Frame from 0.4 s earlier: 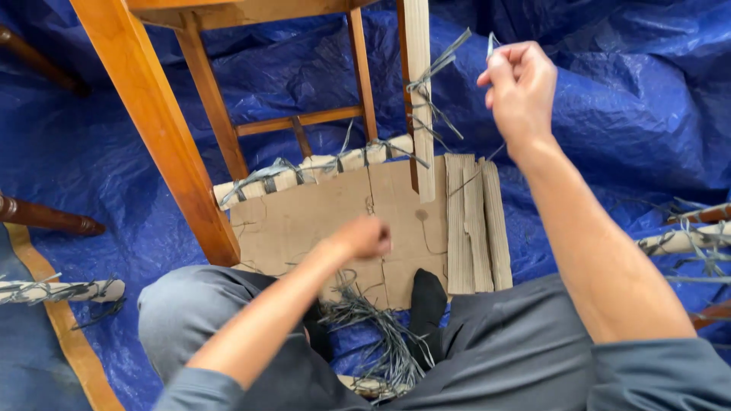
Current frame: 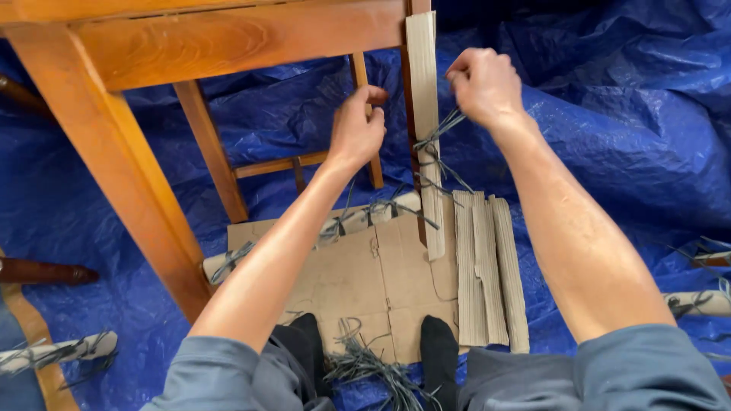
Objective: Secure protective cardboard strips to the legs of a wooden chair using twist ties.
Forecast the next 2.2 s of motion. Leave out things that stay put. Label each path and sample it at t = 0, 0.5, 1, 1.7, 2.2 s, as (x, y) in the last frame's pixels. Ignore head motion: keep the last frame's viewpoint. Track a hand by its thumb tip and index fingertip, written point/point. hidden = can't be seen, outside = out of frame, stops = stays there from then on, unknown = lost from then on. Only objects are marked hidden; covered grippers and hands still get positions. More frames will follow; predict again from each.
dark grey twist tie: (467, 101) (429, 105) (396, 107) (412, 100) (419, 104)
left hand: (379, 110)/(383, 100) (390, 110)/(396, 107) (373, 111)/(368, 113) (402, 121)/(398, 119) (410, 86)/(403, 93)
right hand: (456, 69)/(455, 72) (437, 96)/(432, 89) (468, 104)/(449, 103) (423, 107)/(422, 101) (418, 107)/(414, 109)

